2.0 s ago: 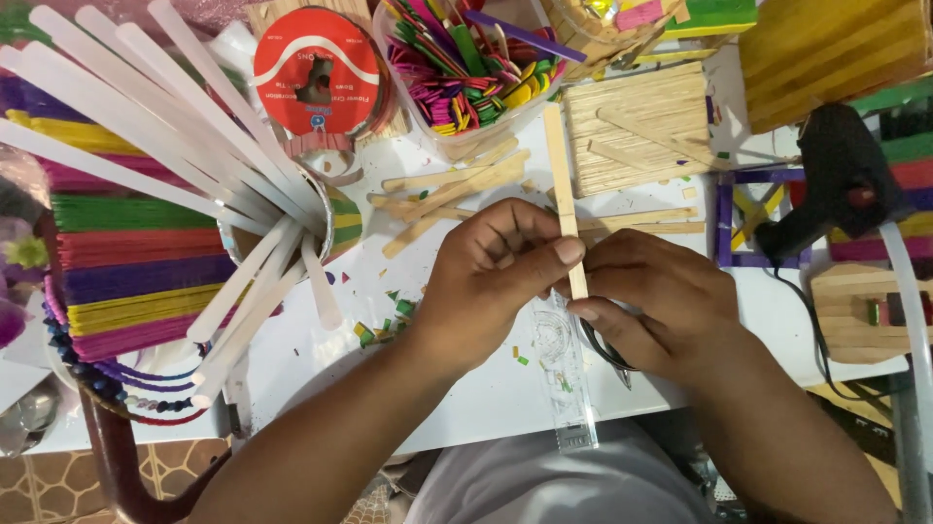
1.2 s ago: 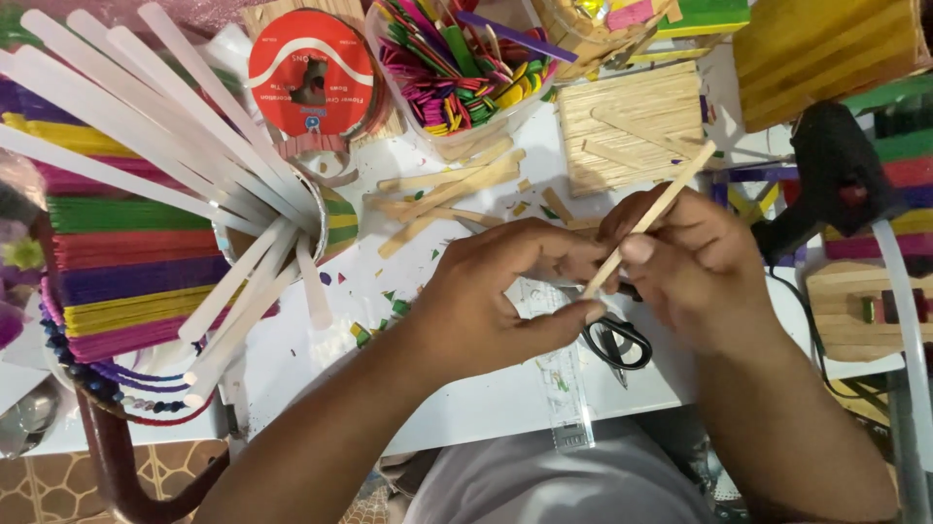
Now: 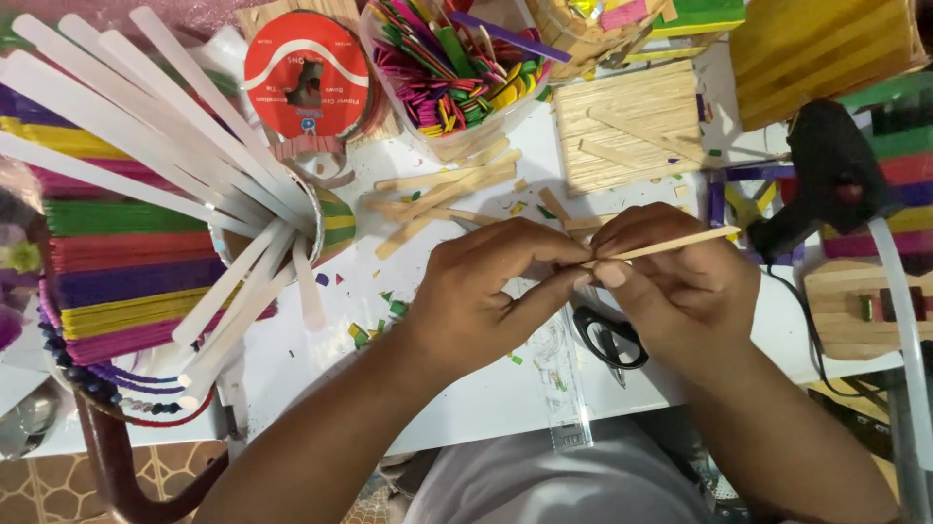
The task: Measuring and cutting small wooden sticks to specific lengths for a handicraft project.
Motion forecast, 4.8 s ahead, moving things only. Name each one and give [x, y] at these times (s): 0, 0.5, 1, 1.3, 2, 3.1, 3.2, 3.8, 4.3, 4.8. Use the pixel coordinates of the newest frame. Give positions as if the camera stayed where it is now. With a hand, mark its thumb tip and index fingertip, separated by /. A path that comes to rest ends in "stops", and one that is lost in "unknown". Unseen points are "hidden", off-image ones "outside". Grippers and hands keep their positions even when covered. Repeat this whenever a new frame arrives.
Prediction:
black-handled scissors: [589, 311] [589, 311] [580, 299] [612, 324] [651, 301] [621, 308] stops
plain wooden craft stick: [659, 247] [643, 209] [600, 178] [499, 113] [654, 229] [644, 239] [642, 241] [638, 240] [635, 237] [637, 249]
left hand: [589, 278]/[586, 256] [574, 265]/[580, 239] [542, 257]/[538, 226] [476, 226]/[456, 197] [570, 285]/[583, 267] [569, 284]/[586, 268] [571, 287]/[584, 275] [574, 285]/[585, 275] [572, 281]/[584, 269] [573, 288]/[585, 279]
right hand: [601, 268]/[608, 255] [616, 314]/[618, 287] [601, 345]/[591, 266] [671, 382]/[634, 305] [655, 397]/[625, 299] [654, 406]/[602, 308] [653, 406]/[600, 308] [644, 400]/[604, 314] [634, 390]/[610, 317] [634, 394]/[602, 318]

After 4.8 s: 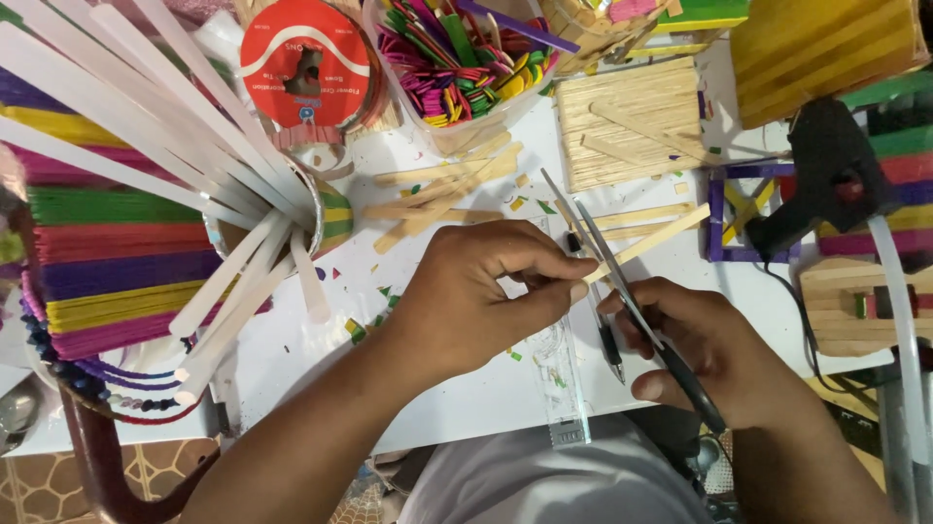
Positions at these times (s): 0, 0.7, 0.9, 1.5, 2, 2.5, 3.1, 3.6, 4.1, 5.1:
black-handled scissors: [630, 303] [637, 296] [636, 268] [588, 286] stops
plain wooden craft stick: [646, 243] [599, 269] [606, 289] [564, 256] [569, 241] [550, 223] [546, 205] [563, 222] [557, 225] [574, 260]
short plain wooden stick piece: hidden hidden hidden hidden hidden hidden [576, 217] [575, 219] [563, 230] [578, 257]
left hand: [580, 282]/[593, 273] [586, 279]/[595, 262] [594, 297]/[629, 252] [558, 267]/[572, 242] [560, 253]/[551, 166] [550, 236]/[537, 224] [549, 221]/[538, 207] [566, 248]/[547, 223] [567, 240]/[553, 205] [578, 270]/[554, 217]
right hand: [640, 388]/[606, 313] [627, 377]/[616, 308] [630, 335]/[641, 271] [597, 333]/[589, 266] [628, 166]/[622, 144] [621, 166]/[622, 143] [585, 243]/[600, 226] [586, 246]/[597, 230] [582, 251]/[573, 231] [558, 303]/[595, 273]

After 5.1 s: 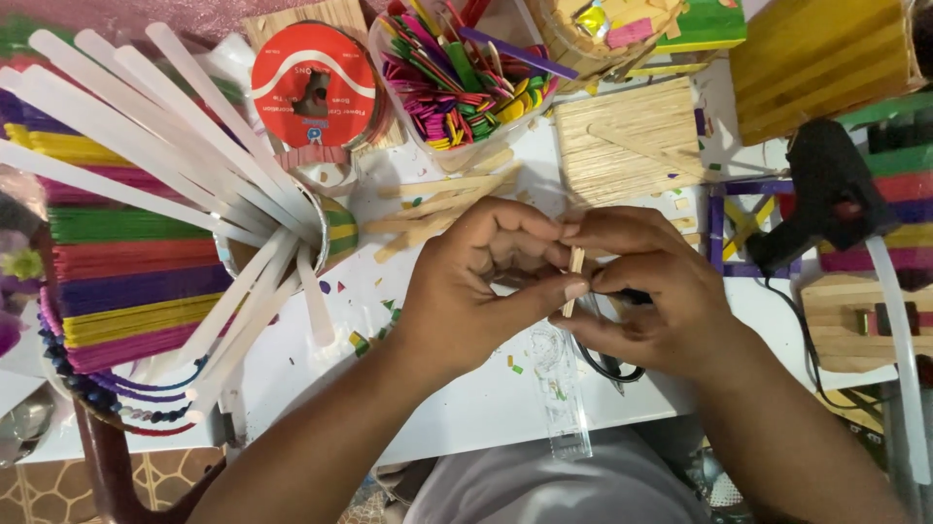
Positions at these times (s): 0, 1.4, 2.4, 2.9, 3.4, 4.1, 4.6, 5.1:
plain wooden craft stick: [573, 279] [566, 299] [566, 280] [588, 201] hidden hidden hidden hidden
left hand: [576, 290]/[553, 239] [568, 284]/[541, 250] [572, 279]/[567, 256] [562, 258]/[543, 192] [547, 250]/[543, 219] [547, 248]/[549, 227] stops
right hand: [558, 320]/[594, 292] [554, 311]/[595, 308] [563, 304]/[593, 281] [612, 224]/[611, 212] [631, 177]/[621, 176] [640, 183]/[629, 170] [639, 182]/[626, 159] [645, 181]/[634, 163]

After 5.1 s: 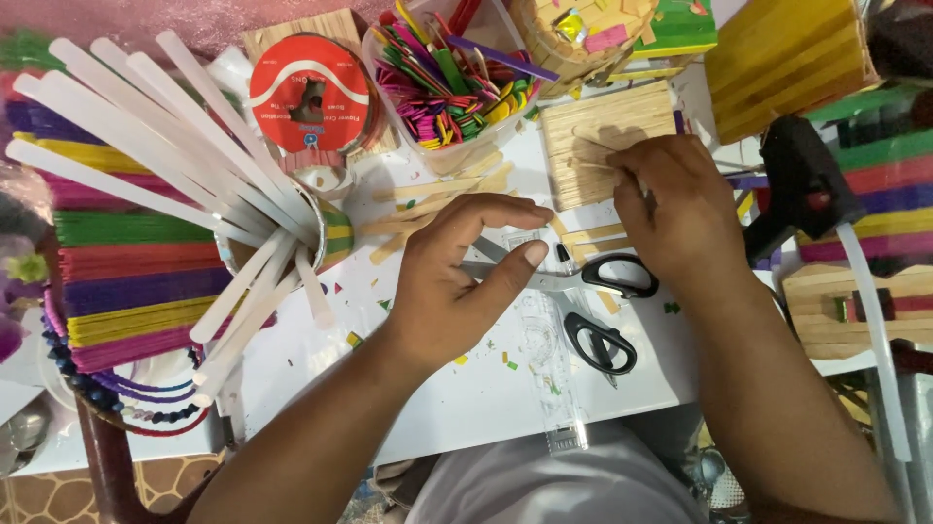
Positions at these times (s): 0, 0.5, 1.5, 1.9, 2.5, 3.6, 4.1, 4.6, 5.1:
plain wooden craft stick: hidden [547, 235] [516, 236] [531, 232] [537, 238] [549, 238] [564, 250] stops
short plain wooden stick piece: hidden hidden hidden [578, 206] [562, 236] [557, 236] [574, 255] hidden hidden
left hand: [539, 244]/[537, 224] [558, 253]/[551, 219] [510, 223]/[499, 210] [529, 226]/[524, 201] [526, 231]/[522, 206] [528, 223]/[520, 202] [543, 243]/[529, 220] [548, 242]/[539, 224] [556, 251]/[546, 225]
right hand: [628, 177]/[618, 161] [571, 247]/[567, 236] [566, 188]/[547, 155] [627, 214]/[613, 199] [571, 245]/[564, 236] [574, 268]/[575, 248] [573, 283]/[582, 256] [586, 273]/[583, 258] [587, 279]/[586, 264]

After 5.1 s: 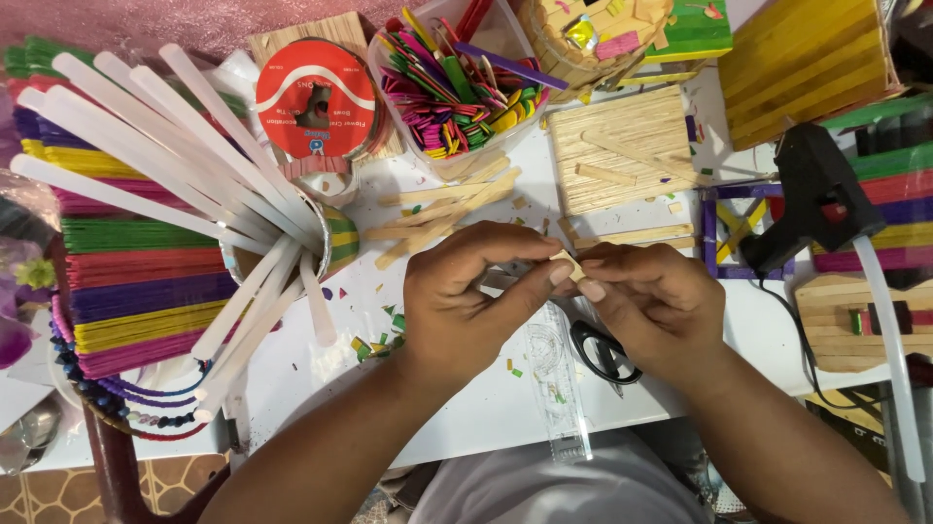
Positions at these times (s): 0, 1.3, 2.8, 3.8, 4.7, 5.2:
black-handled scissors: [580, 317] [580, 317] [580, 317] [580, 317] [595, 323] [648, 302]
plain wooden craft stick: [569, 266] [599, 276] [602, 298] [596, 279] [569, 258] [538, 236]
left hand: [561, 265]/[551, 240] [568, 278]/[584, 271] [580, 313]/[595, 295] [557, 279]/[578, 281] [534, 271]/[537, 260] [509, 256]/[511, 232]
right hand: [593, 290]/[592, 275] [602, 293]/[596, 269] [624, 287]/[620, 279] [618, 289]/[615, 261] [630, 379]/[612, 296] [635, 361]/[626, 290]

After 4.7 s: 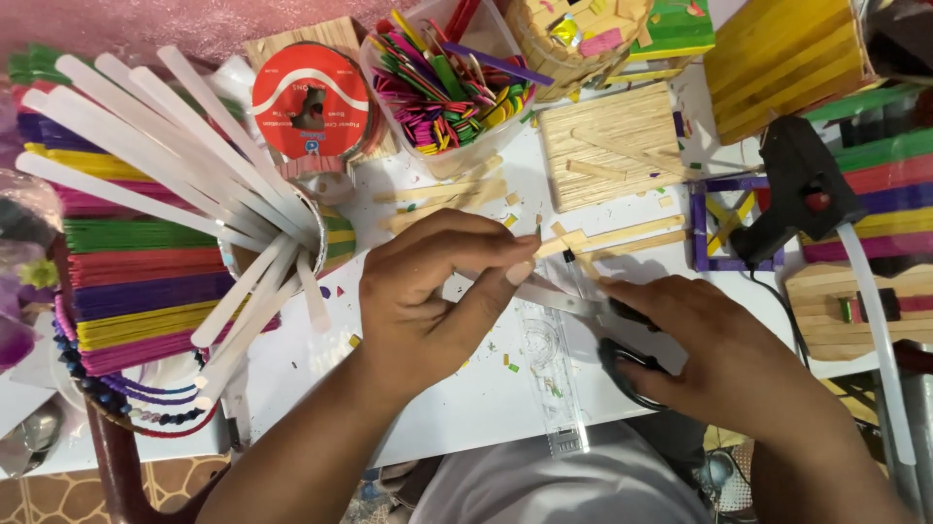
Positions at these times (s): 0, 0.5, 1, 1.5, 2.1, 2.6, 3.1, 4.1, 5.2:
black-handled scissors: [586, 310] [638, 286] [614, 302] [611, 300] [606, 296] [605, 296] [601, 293] [595, 294] [569, 306]
plain wooden craft stick: [558, 245] [527, 223] [576, 256] [577, 263] [573, 261] [574, 260] [573, 260] [574, 278] [566, 275]
left hand: [525, 259]/[527, 247] [500, 244]/[502, 220] [552, 273]/[567, 250] [554, 277]/[567, 255] [551, 272]/[568, 253] [553, 271]/[570, 253] [555, 271]/[570, 253] [548, 283]/[556, 263] [559, 281]/[559, 279]
right hand: [625, 369]/[605, 288] [628, 350]/[618, 281] [633, 389]/[603, 302] [631, 383]/[598, 299] [625, 383]/[595, 298] [621, 380]/[595, 300] [612, 374]/[591, 301] [625, 350]/[613, 280] [587, 284]/[569, 271]

